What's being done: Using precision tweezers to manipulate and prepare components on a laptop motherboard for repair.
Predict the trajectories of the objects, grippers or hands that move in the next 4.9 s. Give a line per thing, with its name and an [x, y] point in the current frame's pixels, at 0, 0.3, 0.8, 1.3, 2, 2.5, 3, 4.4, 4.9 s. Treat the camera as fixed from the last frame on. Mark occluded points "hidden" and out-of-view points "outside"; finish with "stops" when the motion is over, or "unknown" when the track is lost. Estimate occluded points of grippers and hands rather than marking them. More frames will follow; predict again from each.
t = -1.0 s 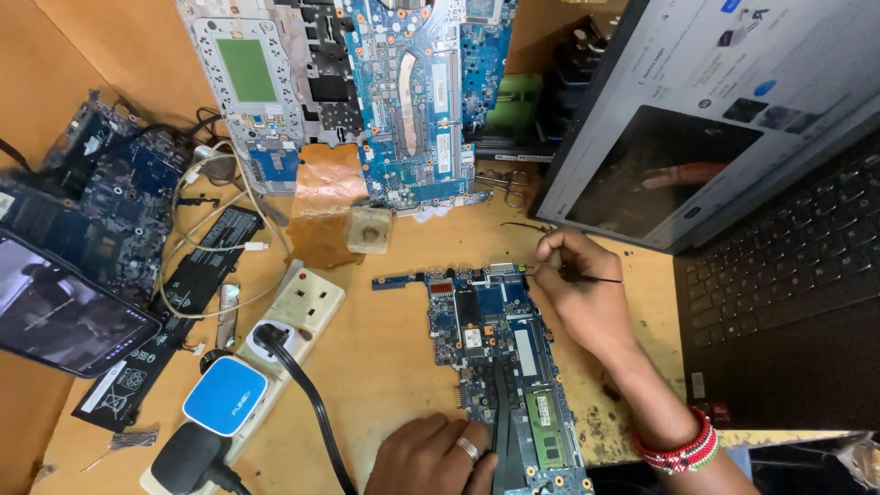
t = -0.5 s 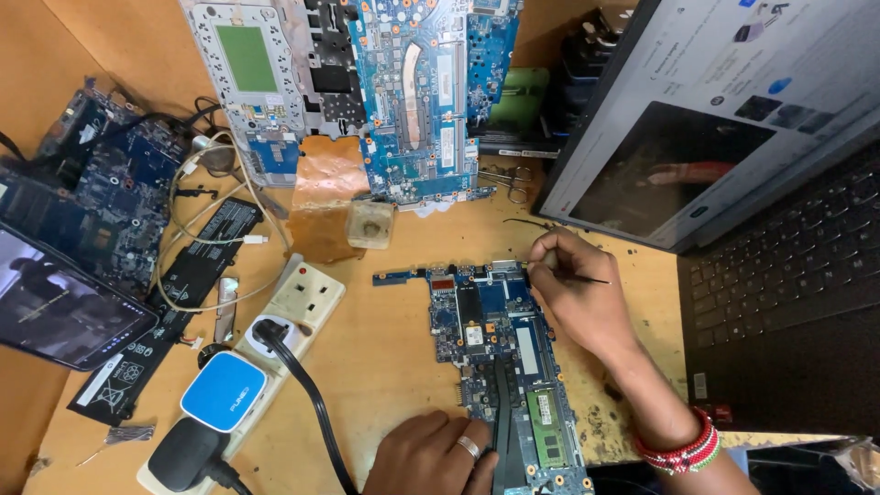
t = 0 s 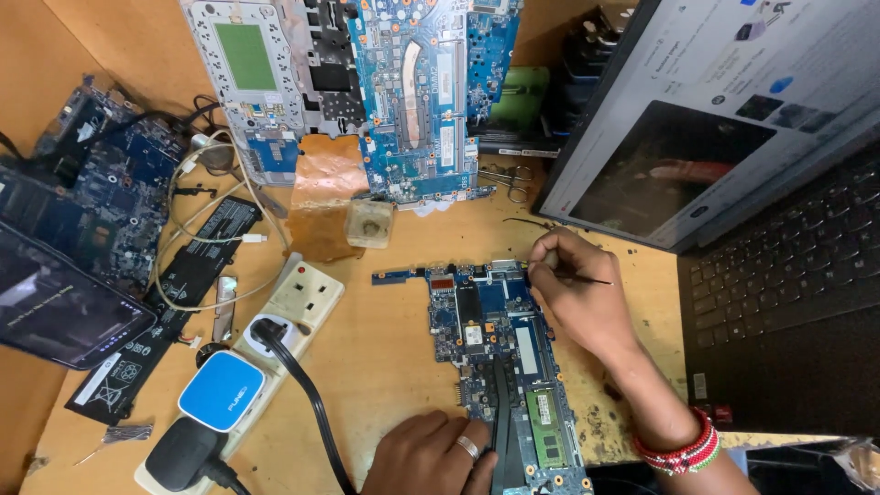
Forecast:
thin black precision tweezers: [569, 276] [567, 276] [567, 276] [564, 277] [564, 281] [564, 280] [572, 282] hidden outside

